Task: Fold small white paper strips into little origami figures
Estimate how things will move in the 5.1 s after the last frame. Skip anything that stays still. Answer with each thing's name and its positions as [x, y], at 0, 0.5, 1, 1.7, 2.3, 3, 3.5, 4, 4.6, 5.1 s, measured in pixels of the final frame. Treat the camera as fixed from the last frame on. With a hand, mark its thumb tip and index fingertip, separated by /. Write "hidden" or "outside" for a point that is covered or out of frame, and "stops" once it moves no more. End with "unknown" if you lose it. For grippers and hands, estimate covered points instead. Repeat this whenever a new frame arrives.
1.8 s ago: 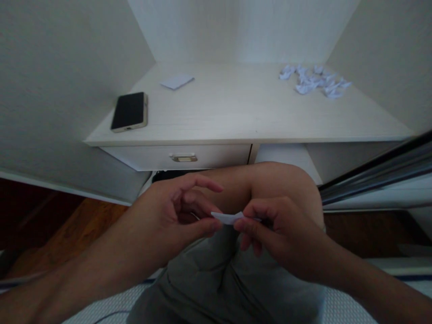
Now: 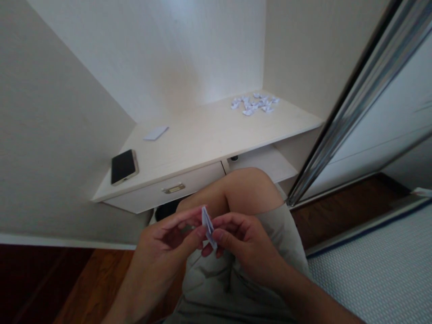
small white origami boat: [209, 228] [213, 211] [211, 201] [212, 198] [210, 207] [209, 194] [229, 173] [246, 169] [234, 149] [236, 141]
left hand: [211, 226]/[211, 211] [212, 211]/[216, 201] [213, 202]/[212, 200] [213, 200]/[212, 197] [210, 203]/[208, 207] [208, 193]/[205, 194] [211, 176]/[220, 166] [236, 177]/[238, 179] [233, 160]/[234, 161] [232, 149]/[234, 149]
right hand: [208, 236]/[205, 233] [214, 214]/[208, 220] [213, 207]/[211, 214] [211, 201]/[206, 197] [208, 212]/[206, 194] [209, 196]/[205, 195] [229, 176]/[226, 183] [243, 176]/[241, 174] [247, 160]/[246, 158] [247, 151]/[246, 152]

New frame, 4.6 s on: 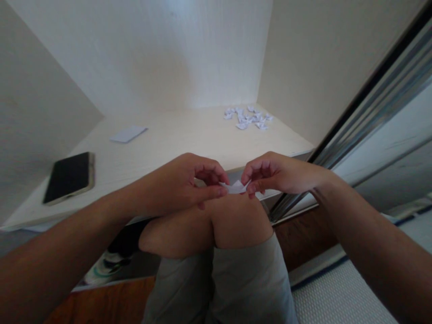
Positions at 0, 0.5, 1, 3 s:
small white origami boat: [236, 187] [234, 172] [255, 128] [256, 127]
left hand: [228, 193]/[228, 191] [226, 173]/[228, 172] [198, 150]/[199, 153] unknown
right hand: [245, 193]/[244, 188] [242, 175]/[241, 175] [255, 130]/[258, 126] [113, 140]/[119, 134]

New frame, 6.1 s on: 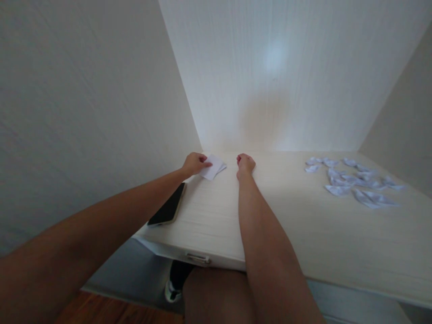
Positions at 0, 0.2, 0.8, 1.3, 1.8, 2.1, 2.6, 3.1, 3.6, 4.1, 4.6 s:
white rectangular paper sheet: [212, 167] [208, 162] [174, 188] [213, 227] [234, 219] [234, 220] [233, 223] [238, 222] [227, 210] [228, 216] [239, 238]
left hand: [211, 163]/[209, 159] [208, 158]/[206, 156] [173, 179]/[173, 190] [193, 242]/[197, 238] [212, 205]/[212, 209] [214, 207]/[212, 199] [220, 210]/[218, 204] [217, 220]/[215, 207] [208, 209]/[204, 200] [203, 242]/[216, 245] [213, 247]/[224, 250]

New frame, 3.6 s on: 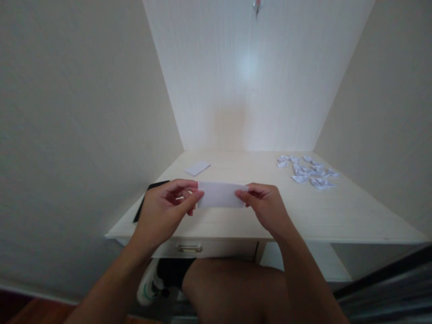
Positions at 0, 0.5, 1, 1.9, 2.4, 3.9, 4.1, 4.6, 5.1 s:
white rectangular paper sheet: [221, 194] [221, 199] [230, 217] [205, 201] [209, 218] [208, 225] stops
left hand: [204, 194]/[200, 188] [201, 223]/[214, 221] [209, 228]/[219, 227] [202, 200]/[201, 201] [209, 210]/[212, 189] [209, 212]/[212, 208] [210, 212]/[208, 200] stops
right hand: [236, 192]/[238, 199] [241, 183]/[238, 181] [232, 195]/[228, 194] [214, 203]/[222, 197] [215, 214]/[214, 218] [213, 218]/[213, 217] [213, 218]/[213, 216] [215, 213]/[214, 213] [214, 213]/[214, 215]

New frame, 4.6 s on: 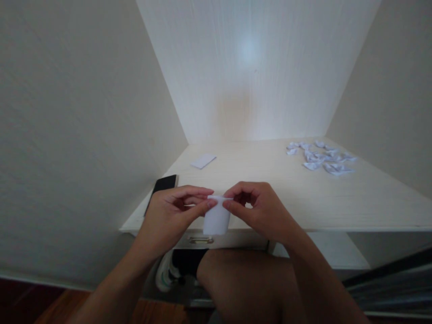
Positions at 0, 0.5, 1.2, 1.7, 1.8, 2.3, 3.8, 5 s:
white rectangular paper sheet: [217, 215] [217, 217] [209, 225] [210, 223] [210, 223] [218, 219] [222, 167] [221, 170]
left hand: [218, 202]/[214, 194] [217, 202]/[214, 194] [215, 210]/[212, 208] [214, 210]/[211, 207] [213, 209]/[211, 206] [215, 202]/[210, 198] [209, 170]/[199, 172] [205, 172]/[197, 173]
right hand: [223, 204]/[222, 205] [223, 204]/[222, 206] [221, 215]/[224, 218] [222, 214]/[224, 216] [222, 214]/[225, 215] [223, 206]/[228, 205] [231, 177]/[233, 182] [224, 180]/[237, 172]

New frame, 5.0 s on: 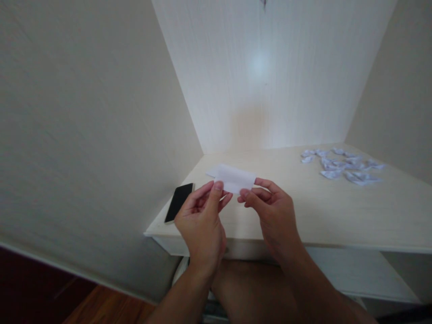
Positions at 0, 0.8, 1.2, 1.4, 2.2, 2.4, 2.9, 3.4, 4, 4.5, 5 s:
white rectangular paper sheet: [235, 179] [239, 188] [237, 215] [237, 219] [231, 226] [229, 227] [232, 226] [231, 227] [233, 211] [231, 206] [231, 206]
left hand: [221, 181]/[214, 182] [229, 191]/[219, 186] [233, 209]/[227, 202] [233, 211]/[227, 206] [225, 213]/[220, 206] [225, 214]/[219, 207] [226, 211]/[223, 205] [228, 213]/[222, 205] [229, 215]/[225, 203] [226, 214]/[222, 202] [223, 213]/[220, 203]
right hand: [238, 189]/[250, 181] [235, 199]/[241, 181] [229, 214]/[231, 211] [229, 212]/[230, 216] [235, 207]/[236, 215] [235, 208]/[236, 217] [237, 204]/[239, 215] [235, 208]/[236, 214] [238, 198]/[237, 204] [242, 191]/[242, 199] [242, 191]/[241, 199]

